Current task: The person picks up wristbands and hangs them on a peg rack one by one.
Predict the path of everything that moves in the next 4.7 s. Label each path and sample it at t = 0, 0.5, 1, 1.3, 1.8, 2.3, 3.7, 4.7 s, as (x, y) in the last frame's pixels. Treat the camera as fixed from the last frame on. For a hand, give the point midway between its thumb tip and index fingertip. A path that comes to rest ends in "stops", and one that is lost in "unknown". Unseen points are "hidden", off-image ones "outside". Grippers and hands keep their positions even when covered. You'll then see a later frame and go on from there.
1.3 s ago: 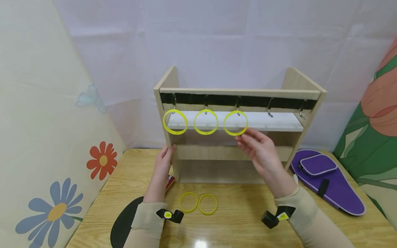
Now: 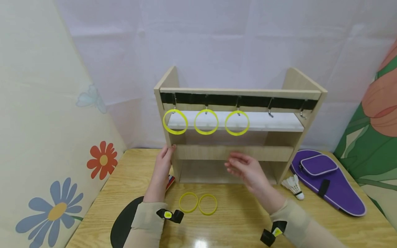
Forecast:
right hand: (217, 157) (210, 172) (208, 184) (206, 190) (206, 193) (205, 195) (203, 201) (208, 198)

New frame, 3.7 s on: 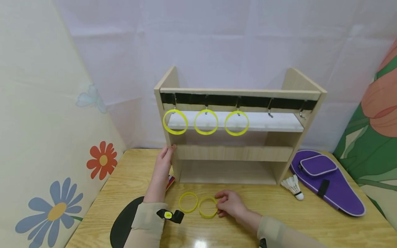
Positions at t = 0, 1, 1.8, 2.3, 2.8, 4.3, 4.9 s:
yellow wristband: (208, 207) (212, 205) (220, 192) (227, 184) (234, 176) (260, 147) (274, 129)
right hand: (203, 201) (208, 198) (215, 188) (222, 180) (229, 174) (257, 149) (268, 133)

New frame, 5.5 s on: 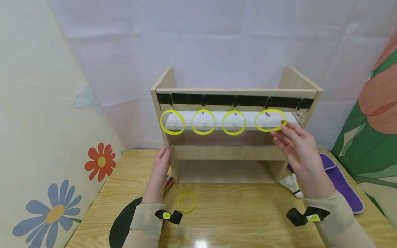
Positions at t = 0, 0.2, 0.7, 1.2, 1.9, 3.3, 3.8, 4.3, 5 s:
right hand: (266, 124) (264, 124) (260, 126) (258, 128) (253, 138) (208, 181) (201, 186) (190, 188) (184, 193)

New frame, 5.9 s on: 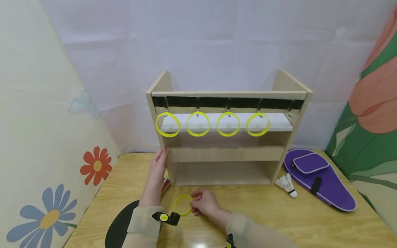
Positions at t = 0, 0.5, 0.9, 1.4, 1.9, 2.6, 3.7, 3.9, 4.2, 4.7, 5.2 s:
yellow wristband: (183, 205) (184, 204) (186, 204) (196, 204) (212, 186) (232, 171) (284, 133) (290, 127) (293, 122) (290, 126) (288, 126)
right hand: (178, 200) (181, 200) (183, 200) (193, 198) (208, 184) (227, 167) (280, 137) (285, 133) (288, 128) (284, 130) (281, 129)

